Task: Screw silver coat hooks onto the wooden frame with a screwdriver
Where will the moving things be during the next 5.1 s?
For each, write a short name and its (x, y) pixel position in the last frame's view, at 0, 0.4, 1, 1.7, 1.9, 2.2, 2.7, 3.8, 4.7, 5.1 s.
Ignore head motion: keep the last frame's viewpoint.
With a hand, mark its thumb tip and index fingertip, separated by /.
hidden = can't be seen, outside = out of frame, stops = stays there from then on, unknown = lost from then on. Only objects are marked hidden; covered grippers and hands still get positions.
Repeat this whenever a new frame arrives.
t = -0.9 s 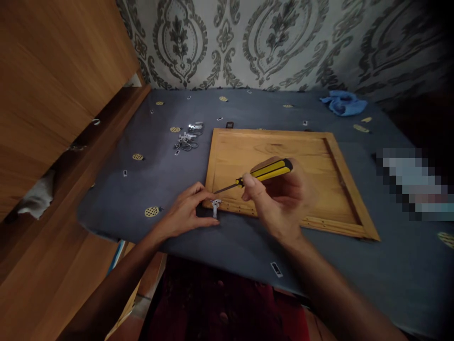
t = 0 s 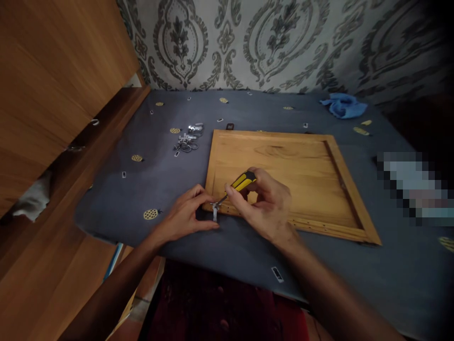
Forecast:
yellow and black screwdriver: (238, 186) (235, 186) (236, 187) (238, 181) (237, 180) (234, 183) (229, 187) (231, 181) stops
right hand: (227, 184)/(242, 193) (223, 186)/(235, 193) (218, 186)/(239, 193) (220, 184)/(236, 190) (219, 185)/(238, 191) (218, 186)/(236, 192) (214, 191)/(233, 200) (221, 183)/(234, 194) (223, 183)/(238, 198) (223, 183)/(241, 198)

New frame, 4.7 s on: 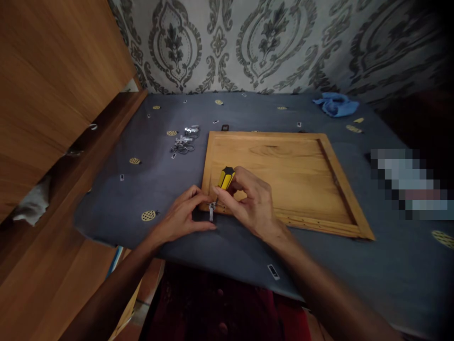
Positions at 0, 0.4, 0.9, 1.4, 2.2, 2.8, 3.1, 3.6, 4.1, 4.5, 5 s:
yellow and black screwdriver: (223, 182) (226, 182) (228, 183) (225, 184) (261, 179) (231, 183) (229, 183) (227, 188) (231, 186) (227, 186) (223, 186)
right hand: (216, 183)/(231, 197) (216, 183)/(234, 197) (216, 184)/(233, 198) (215, 186)/(229, 198) (231, 179)/(249, 187) (214, 185)/(227, 194) (211, 187)/(226, 194) (207, 194)/(226, 194) (214, 189)/(230, 193) (211, 192)/(226, 196) (210, 194)/(216, 198)

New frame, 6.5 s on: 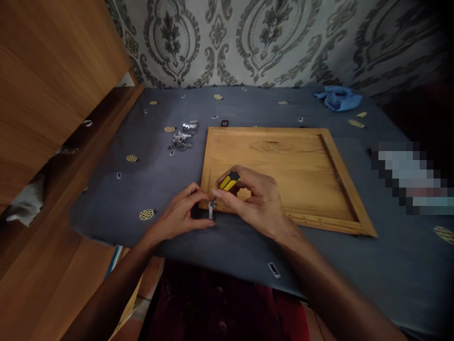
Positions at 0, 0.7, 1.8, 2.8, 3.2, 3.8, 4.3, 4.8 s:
yellow and black screwdriver: (226, 185) (243, 179) (225, 183) (259, 174) (231, 181) (226, 181) (224, 183) (225, 186)
right hand: (211, 188)/(219, 192) (223, 182)/(236, 186) (212, 186)/(225, 194) (232, 179)/(240, 179) (213, 185)/(225, 191) (212, 187)/(222, 194) (209, 191)/(219, 195) (208, 189)/(227, 197)

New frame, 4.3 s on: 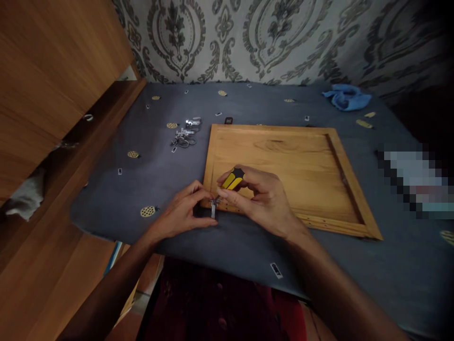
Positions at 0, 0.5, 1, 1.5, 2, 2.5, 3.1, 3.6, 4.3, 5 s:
right hand: (214, 190)/(224, 194) (212, 188)/(232, 196) (216, 184)/(233, 195) (211, 187)/(222, 189) (212, 192)/(221, 197) (211, 186)/(220, 197) (215, 187)/(218, 190) (220, 187)/(221, 185) (218, 187)/(202, 175) (215, 188)/(232, 184)

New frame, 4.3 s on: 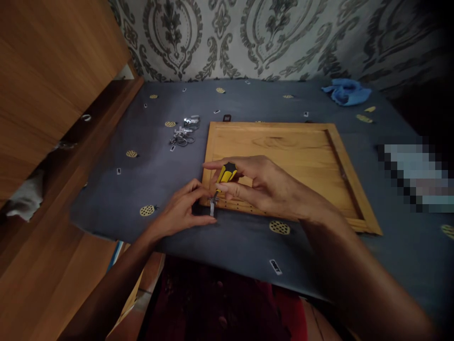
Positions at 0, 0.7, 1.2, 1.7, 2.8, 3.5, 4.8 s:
yellow and black screwdriver: (225, 177) (224, 175) (246, 162) (231, 170) (223, 178) (224, 179) (251, 176)
right hand: (215, 185)/(200, 174) (212, 186)/(229, 181) (229, 165)/(249, 167) (216, 179)/(233, 175) (209, 183)/(235, 191) (214, 185)/(224, 191) (235, 181)/(245, 185)

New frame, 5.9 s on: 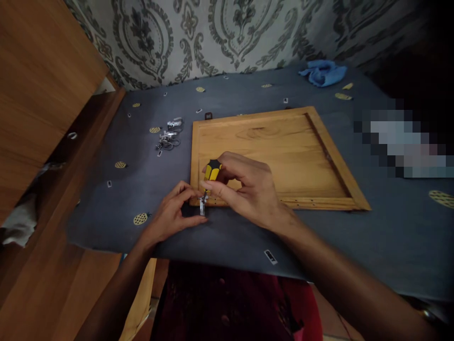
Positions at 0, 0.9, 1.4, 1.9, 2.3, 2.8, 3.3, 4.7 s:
yellow and black screwdriver: (211, 175) (192, 173) (206, 177) (195, 176) (196, 175) (192, 172) (204, 169) (213, 169)
right hand: (198, 183)/(218, 189) (184, 176)/(194, 181) (201, 185)/(207, 184) (183, 184)/(198, 177) (188, 185)/(199, 186) (181, 184)/(190, 184) (187, 179)/(206, 178) (188, 181)/(216, 172)

